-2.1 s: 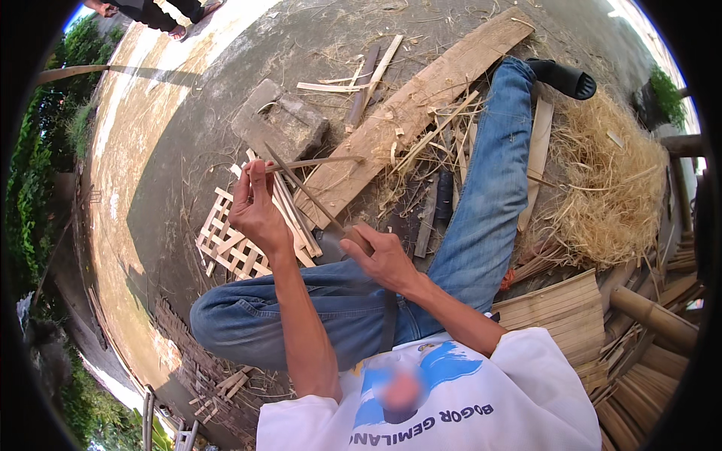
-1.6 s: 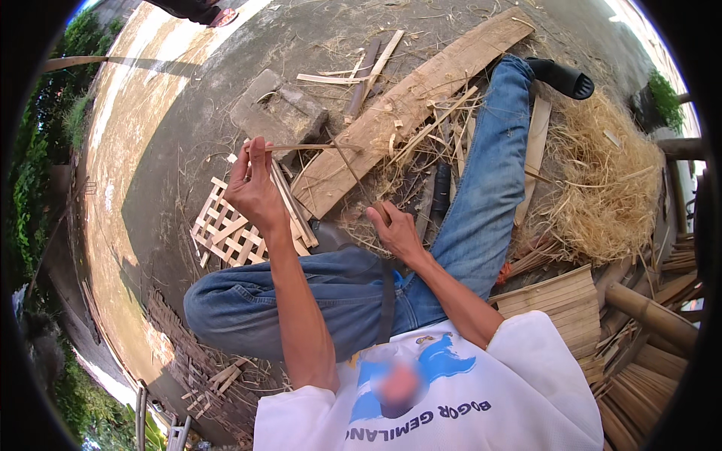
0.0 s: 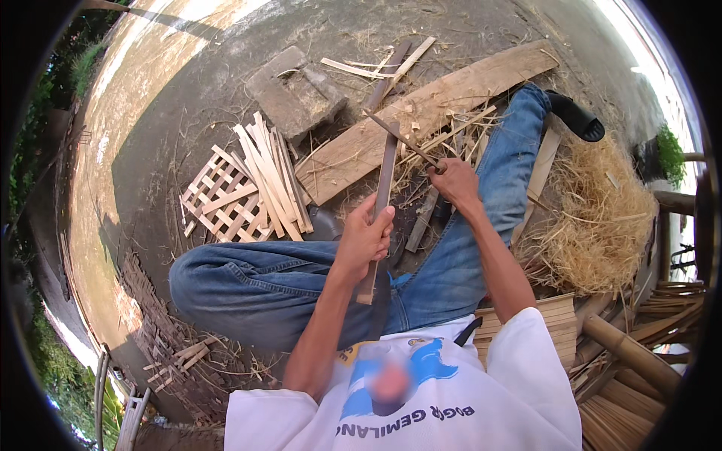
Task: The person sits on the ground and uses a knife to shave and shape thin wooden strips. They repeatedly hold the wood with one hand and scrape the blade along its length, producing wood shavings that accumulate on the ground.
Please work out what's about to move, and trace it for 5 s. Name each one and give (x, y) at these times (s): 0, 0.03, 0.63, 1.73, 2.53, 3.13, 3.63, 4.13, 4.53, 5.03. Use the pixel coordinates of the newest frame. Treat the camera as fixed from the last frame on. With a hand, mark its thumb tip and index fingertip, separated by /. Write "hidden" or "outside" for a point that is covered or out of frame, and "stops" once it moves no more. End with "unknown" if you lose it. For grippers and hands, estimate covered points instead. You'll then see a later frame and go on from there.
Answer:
knife with brown wooden handle: (411, 145) (411, 138) (441, 71) (329, 150) (346, 141) (338, 154) (368, 148) (361, 151) (372, 146) (342, 146)
flat bamboo strip with dark back: (382, 203) (383, 201) (404, 150) (323, 133) (319, 135) (319, 134) (324, 131) (332, 127) (342, 120) (331, 127)
left hand: (393, 208)/(393, 201) (395, 209)/(395, 201) (411, 185)/(392, 164) (254, 121)/(263, 110) (254, 125)/(261, 114) (251, 123)/(259, 112) (260, 119)/(268, 113) (281, 110)/(292, 103) (298, 100)/(310, 92) (273, 109)/(283, 102)
right hand: (428, 172)/(436, 176) (432, 163)/(440, 168) (417, 92)/(417, 100) (337, 178)/(346, 186) (348, 180)/(357, 192) (355, 183)/(363, 191) (369, 175)/(374, 187) (361, 168)/(365, 185) (374, 164)/(371, 189) (362, 179)/(372, 193)

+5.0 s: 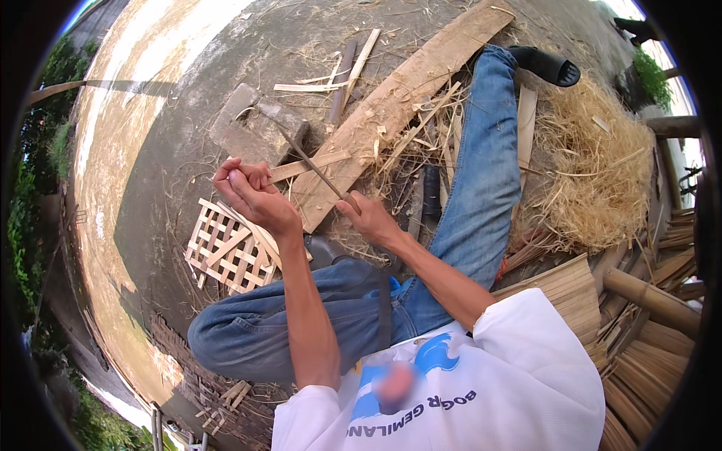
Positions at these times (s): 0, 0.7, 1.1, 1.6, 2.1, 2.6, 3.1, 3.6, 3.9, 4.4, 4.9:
knife with brown wooden handle: (318, 173) (346, 165) (316, 181) (358, 173) (370, 169) (307, 94) (351, 148) (308, 169) (326, 169) (348, 165) (330, 178)
flat bamboo strip with dark back: (293, 169) (294, 173) (292, 175) (292, 174) (292, 173) (351, 156) (291, 163) (284, 167) stops
left hand: (233, 170)/(239, 160) (232, 176)/(237, 163) (225, 184)/(235, 170) (225, 183)/(223, 174) (203, 215)/(200, 213) (275, 153)/(248, 126) (243, 166)/(240, 157) (234, 177)/(226, 166) (234, 173)/(226, 163) (238, 170)/(232, 157) (239, 175)/(229, 164)
right hand: (345, 201)/(360, 209) (359, 197)/(371, 208) (341, 210)/(356, 217) (364, 199)/(372, 211) (364, 177)/(362, 197) (324, 147)/(344, 128) (347, 177)/(360, 187) (325, 199)/(337, 206) (339, 192)/(351, 202) (362, 194)/(374, 204) (345, 209)/(359, 220)

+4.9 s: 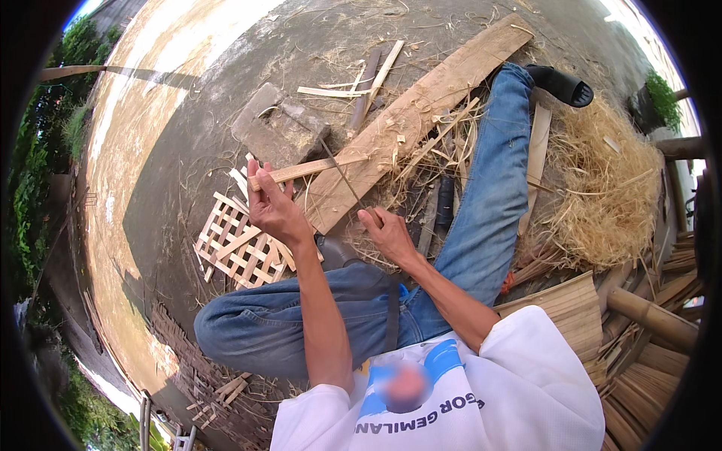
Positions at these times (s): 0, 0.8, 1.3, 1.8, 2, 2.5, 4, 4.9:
knife with brown wooden handle: (347, 184) (376, 185) (333, 198) (345, 194) (353, 185) (380, 184) (321, 128) (529, 182)
flat bamboo strip with dark back: (305, 169) (308, 169) (306, 165) (305, 166) (303, 166) (306, 165) (320, 161) (300, 167)
left hand: (261, 172)/(251, 161) (263, 170)/(255, 158) (259, 167)/(256, 155) (258, 166)/(256, 155) (258, 167)/(256, 157) (261, 166)/(258, 155) (340, 172)/(334, 160) (289, 167)/(289, 154)
right hand: (360, 215)/(372, 226) (378, 210)/(390, 225) (354, 227)/(373, 236) (367, 216)/(381, 226) (368, 214)/(381, 225) (383, 205)/(394, 220) (326, 175)/(352, 157) (520, 169)/(527, 162)

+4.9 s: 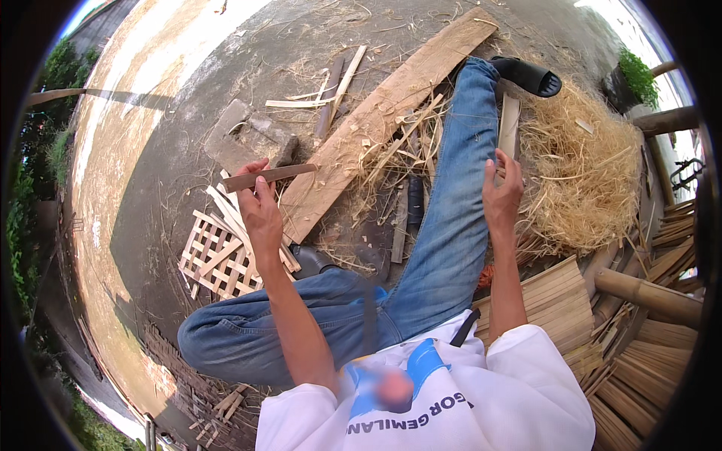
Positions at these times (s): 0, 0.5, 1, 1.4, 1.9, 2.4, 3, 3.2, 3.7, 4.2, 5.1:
knife with brown wooden handle: (502, 173) (516, 178) stops
knife with black handle: (415, 200) (417, 184) (401, 231) (349, 208) (387, 165) (368, 128) (296, 168) (287, 183) (286, 183) (285, 183) (291, 182)
flat bamboo strip with dark back: (269, 176) (261, 181) (258, 178) (251, 183) (264, 172) (275, 165) (295, 159) (302, 157) (303, 157) (302, 157) (309, 156)
left hand: (258, 177)/(258, 164) (246, 182)/(247, 173) (239, 178)/(237, 166) (229, 180)/(227, 168) (251, 168)/(244, 155) (270, 163)/(263, 151) (306, 166)/(296, 149) (309, 166)/(297, 149) (312, 168)/(299, 150) (310, 167)/(297, 149) (317, 168)/(303, 146)
right hand: (491, 161)/(499, 153) (409, 194)/(413, 188) (414, 226)/(415, 214) (371, 250)/(377, 210) (392, 195)/(392, 193) (361, 141)/(371, 134) (316, 189)/(308, 156) (314, 190)/(301, 176) (319, 179)/(302, 182) (317, 178)/(302, 183) (317, 181)/(308, 158)

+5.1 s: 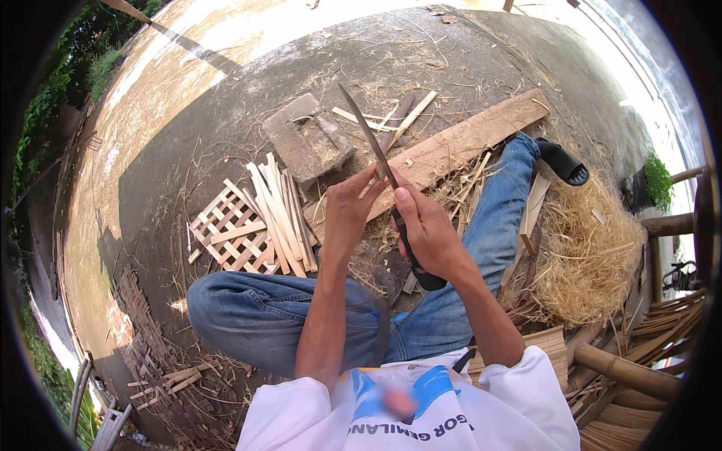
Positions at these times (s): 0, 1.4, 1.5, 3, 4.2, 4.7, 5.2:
knife with black handle: (393, 184) (381, 193) (383, 190) (385, 212) (383, 229) (360, 228) (377, 230)
flat bamboo strip with dark back: (380, 171) (373, 182) (376, 179) (329, 189) (339, 187) (330, 191) (331, 189)
thin pale bamboo strip: hidden (383, 158) (384, 156) (466, 143) stops
left hand: (384, 184)/(376, 161) (316, 115)/(351, 116) (324, 121)/(357, 123) (272, 170)/(288, 194) (276, 160)/(291, 187) stops
right hand: (399, 192)/(387, 172) (380, 206)/(381, 203) (378, 201)/(380, 202) (378, 231)/(388, 238) (381, 244)/(384, 258) (369, 246)/(375, 256) (376, 246)/(380, 258)

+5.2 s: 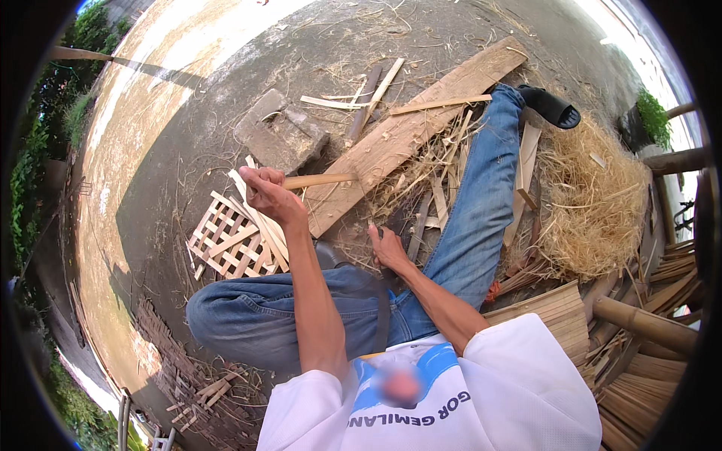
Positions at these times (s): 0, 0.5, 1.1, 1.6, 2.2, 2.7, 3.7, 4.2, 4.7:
knife with black handle: (368, 210) (382, 181) (369, 178) (437, 122) (380, 108) (378, 162) (370, 163) (374, 162) (385, 159)
flat bamboo strip with dark back: (305, 180) (308, 174) (354, 167) (380, 219) (366, 129) (358, 149) (358, 147) (364, 149) (372, 147)
left hand: (240, 166)/(261, 187) (306, 157)/(305, 155) (358, 208)/(364, 217) (376, 251)/(380, 252) (379, 155)/(371, 139) (362, 157)/(356, 143) (362, 156)/(355, 138) (367, 157)/(358, 140) (376, 151)/(368, 133)
right hand: (369, 226)/(377, 237) (371, 200)/(383, 208) (390, 195)/(398, 190) (419, 127)/(423, 144) (367, 139)/(372, 111) (389, 165)/(376, 185) (378, 162)/(363, 179) (378, 162)/(365, 145) (389, 161)/(375, 142)

